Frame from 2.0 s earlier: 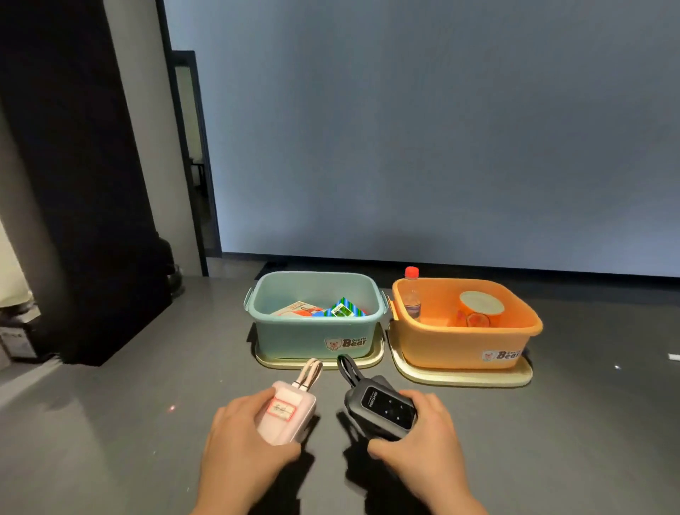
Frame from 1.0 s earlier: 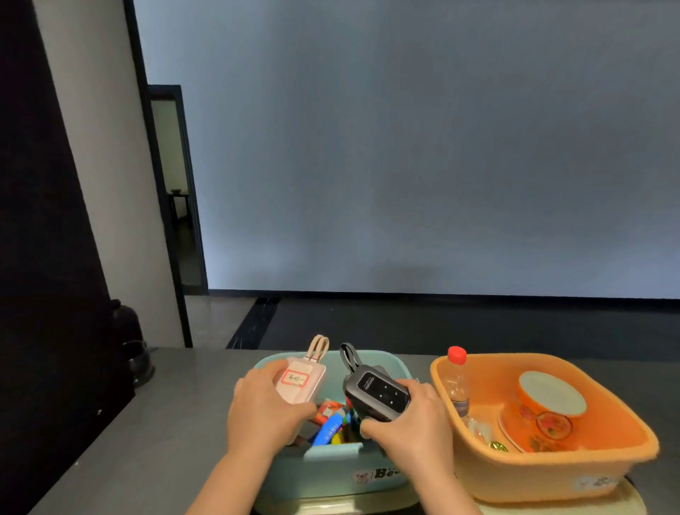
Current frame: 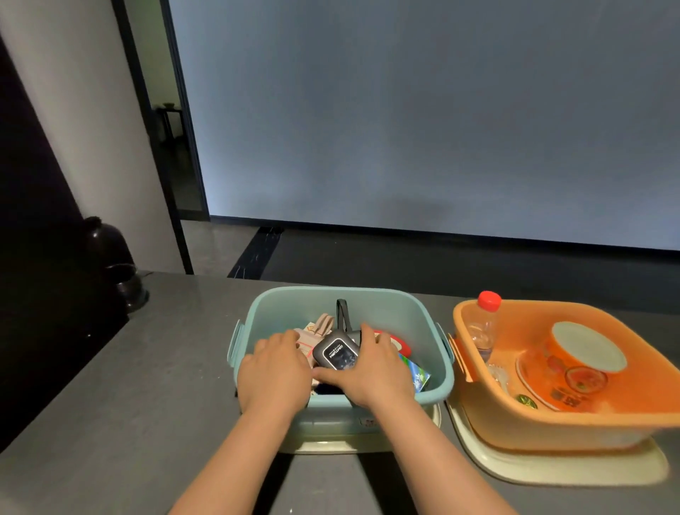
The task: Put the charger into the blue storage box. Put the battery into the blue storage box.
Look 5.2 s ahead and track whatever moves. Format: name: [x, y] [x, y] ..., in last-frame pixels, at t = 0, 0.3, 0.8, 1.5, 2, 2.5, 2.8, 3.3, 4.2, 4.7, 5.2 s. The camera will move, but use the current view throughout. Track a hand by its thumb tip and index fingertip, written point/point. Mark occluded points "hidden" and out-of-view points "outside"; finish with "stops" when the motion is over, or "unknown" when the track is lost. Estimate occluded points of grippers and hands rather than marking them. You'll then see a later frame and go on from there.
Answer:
pink power bank: [305, 346] [306, 351] [317, 391] hidden hidden hidden hidden hidden hidden hidden hidden
dark gray power bank: [339, 353] [341, 356] [374, 388] hidden hidden hidden hidden hidden hidden hidden hidden
left hand: [291, 343]/[295, 330] [297, 353]/[305, 346] [527, 484]/[526, 450] unknown
right hand: [310, 370]/[357, 331] [315, 363]/[360, 335] outside/[606, 455] unknown

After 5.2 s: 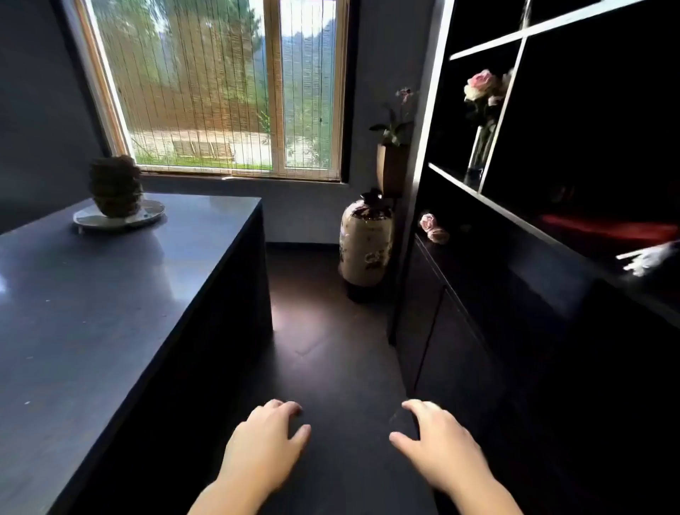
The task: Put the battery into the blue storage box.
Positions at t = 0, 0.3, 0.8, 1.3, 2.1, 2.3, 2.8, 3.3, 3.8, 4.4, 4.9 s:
left hand: [314, 416]/[308, 398] [324, 293]/[318, 288] [315, 232]/[312, 233] [306, 200]/[303, 202] [248, 170]/[245, 172] [229, 172]/[226, 175] [175, 171]/[172, 174] [98, 171]/[95, 174] [11, 182]/[5, 186] outside outside
right hand: [388, 422]/[398, 389] [369, 300]/[374, 288] [345, 231]/[348, 226] [331, 199]/[333, 196] [263, 168]/[260, 167] [241, 167]/[237, 167] [184, 166]/[179, 167] [108, 168]/[99, 169] [7, 176]/outside outside outside

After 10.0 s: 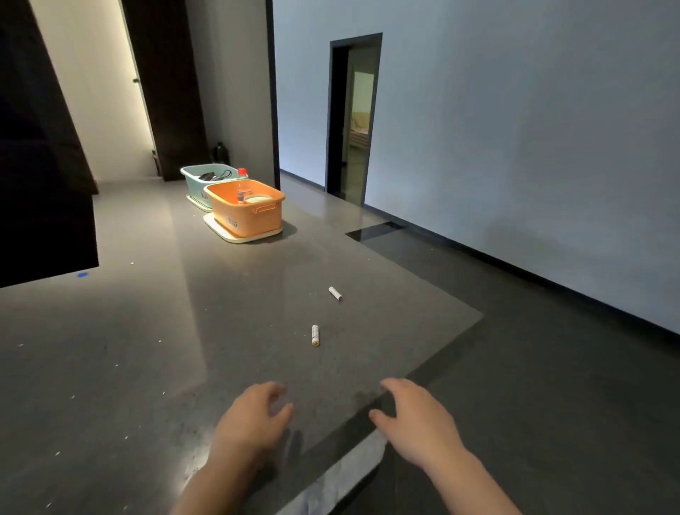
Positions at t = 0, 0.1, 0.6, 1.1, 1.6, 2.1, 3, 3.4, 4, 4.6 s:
white battery: [316, 336] [316, 336] [318, 333] [329, 308] [462, 263] [461, 239] [387, 194] [337, 197] [278, 188] [231, 182]
white battery: [335, 293] [335, 293] [333, 296] [355, 289] [505, 256] [498, 234] [399, 183] [347, 185] [277, 184] [242, 163]
left hand: [291, 402]/[286, 386] [302, 369]/[297, 353] [323, 325]/[322, 320] [336, 301]/[332, 302] [467, 259]/[465, 260] [467, 234]/[463, 234] [391, 187]/[391, 188] [340, 188]/[340, 190] [280, 180]/[281, 182] [237, 176]/[231, 175]
right hand: [368, 404]/[376, 377] [361, 364]/[369, 337] [327, 296]/[334, 285] [351, 283]/[354, 281] [506, 249]/[507, 248] [499, 228]/[499, 227] [400, 181]/[402, 179] [348, 183]/[348, 182] [278, 182]/[279, 181] [242, 160]/[241, 161]

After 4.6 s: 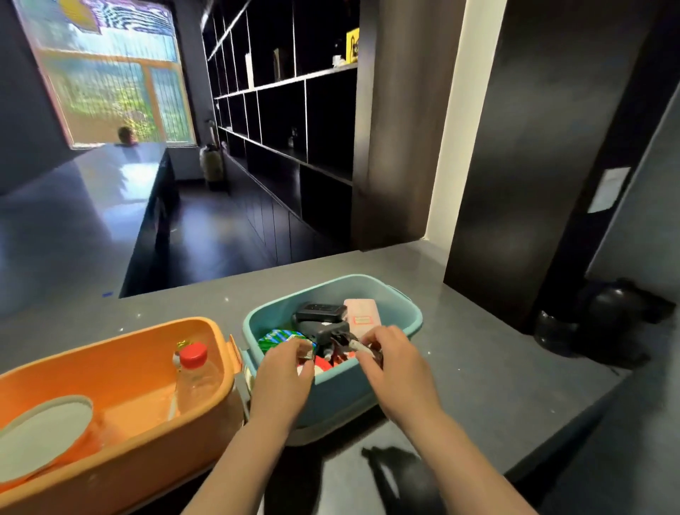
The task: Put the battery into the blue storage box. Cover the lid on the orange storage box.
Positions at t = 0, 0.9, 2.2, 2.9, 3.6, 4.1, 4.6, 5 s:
orange storage box: [112, 425] [108, 425] outside outside stops
cream lid with orange handle: [134, 466] [134, 466] [134, 466] [151, 454] [132, 395] [78, 358] [110, 363] [106, 342]
clear bottle with red cap: [197, 380] [197, 380] [197, 380] [197, 380] [197, 380] [197, 380] [4, 438] outside
left hand: [307, 361]/[309, 348] [81, 460]/[81, 450] outside outside outside outside outside outside
right hand: [356, 345]/[360, 343] [198, 426]/[208, 405] outside outside [14, 404]/[47, 369] [127, 305]/[110, 317] [131, 340]/[118, 372] [117, 332]/[112, 366]

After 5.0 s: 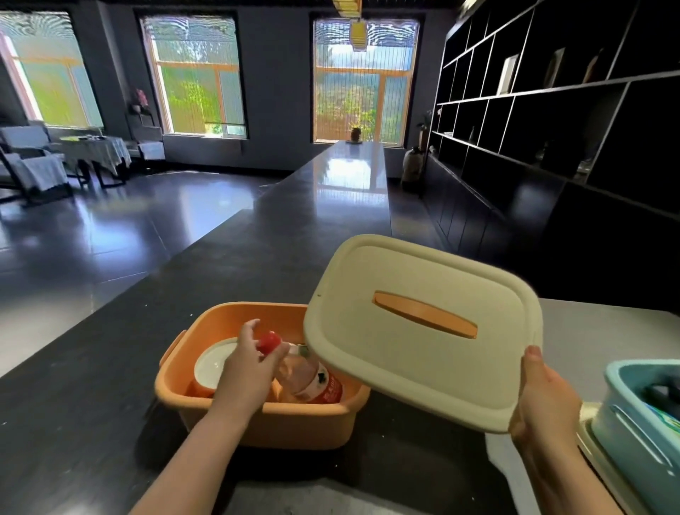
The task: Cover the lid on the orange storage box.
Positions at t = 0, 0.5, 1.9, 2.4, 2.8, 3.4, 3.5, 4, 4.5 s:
cream lid with orange handle: [425, 327] [292, 348] [318, 306] [335, 316] [280, 341] [258, 349] stops
clear bottle with red cap: [302, 373] hidden [281, 376] [306, 382] hidden hidden hidden hidden hidden
left hand: [285, 341]/[262, 315] [209, 348]/[193, 325] [256, 348]/[250, 328] [251, 343]/[253, 323] [182, 348]/[187, 332] [330, 338]/[330, 311] [328, 338]/[327, 311] [303, 323]/[312, 309] [190, 355]/[180, 355]
right hand: [532, 346]/[506, 374] [385, 343]/[376, 354] [405, 315]/[409, 308] [418, 327]/[430, 319] [369, 340]/[370, 332] [346, 353]/[359, 356] [344, 352]/[359, 347] [314, 351]/[327, 323] [233, 366]/[251, 330]

